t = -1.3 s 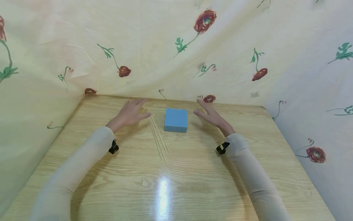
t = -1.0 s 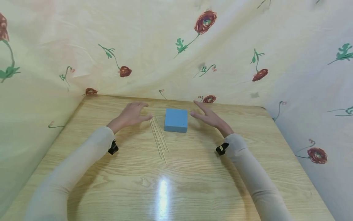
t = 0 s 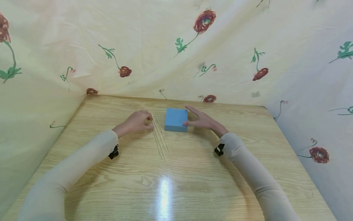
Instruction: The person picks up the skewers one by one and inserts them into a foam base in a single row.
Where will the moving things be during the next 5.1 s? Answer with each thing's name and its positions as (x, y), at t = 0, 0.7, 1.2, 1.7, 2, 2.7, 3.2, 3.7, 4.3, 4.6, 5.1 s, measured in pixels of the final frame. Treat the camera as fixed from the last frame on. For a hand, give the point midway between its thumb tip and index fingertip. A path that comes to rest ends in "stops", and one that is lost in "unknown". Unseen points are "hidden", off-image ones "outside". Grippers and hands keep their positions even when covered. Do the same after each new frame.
thin wooden skewer: (156, 138) (157, 137) (157, 138) (155, 137) (152, 135) (138, 133) (133, 132) (130, 129) (136, 125) (137, 123) (137, 119)
left hand: (158, 125) (160, 127) (161, 127) (161, 126) (160, 126) (151, 126) (149, 126) (147, 126) (146, 125) (146, 124) (146, 119)

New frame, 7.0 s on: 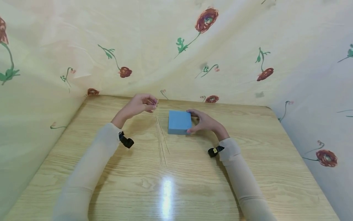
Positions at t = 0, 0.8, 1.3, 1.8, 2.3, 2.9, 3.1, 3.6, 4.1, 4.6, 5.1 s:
thin wooden skewer: (156, 107) (170, 99) (176, 96) (183, 94) (185, 94) (187, 93) stops
left hand: (163, 106) (177, 97) (183, 95) (189, 94) (191, 94) (193, 93) (193, 93) (194, 93) stops

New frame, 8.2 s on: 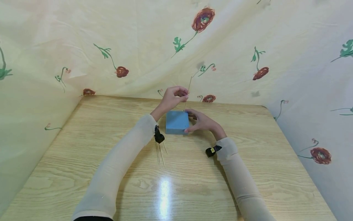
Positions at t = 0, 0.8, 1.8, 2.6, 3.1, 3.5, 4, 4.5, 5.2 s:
thin wooden skewer: (157, 144) (157, 144) (157, 144) (157, 144) (157, 144) (157, 144) (157, 144) (154, 141) (149, 136)
left hand: (194, 95) (194, 95) (195, 96) (180, 102) (165, 115) (158, 127) (159, 131) (162, 131) (159, 131)

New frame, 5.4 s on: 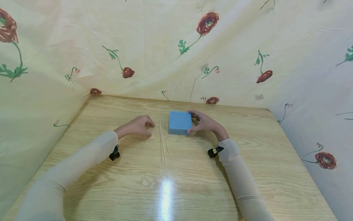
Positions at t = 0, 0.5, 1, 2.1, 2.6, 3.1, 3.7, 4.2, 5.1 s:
thin wooden skewer: (147, 133) (137, 135) (136, 132) (139, 128) (142, 123) (152, 114) (163, 104) (172, 99) (182, 94)
left hand: (159, 131) (152, 130) (147, 129) (148, 127) (150, 121) (161, 111) (170, 102) (179, 96) (189, 93)

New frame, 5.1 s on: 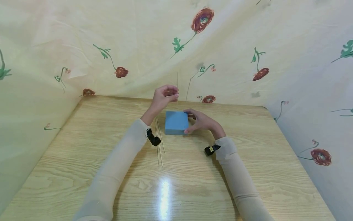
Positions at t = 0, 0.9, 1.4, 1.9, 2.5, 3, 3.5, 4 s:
thin wooden skewer: (178, 94) (183, 94) stops
left hand: (184, 93) (189, 95) (190, 98) stops

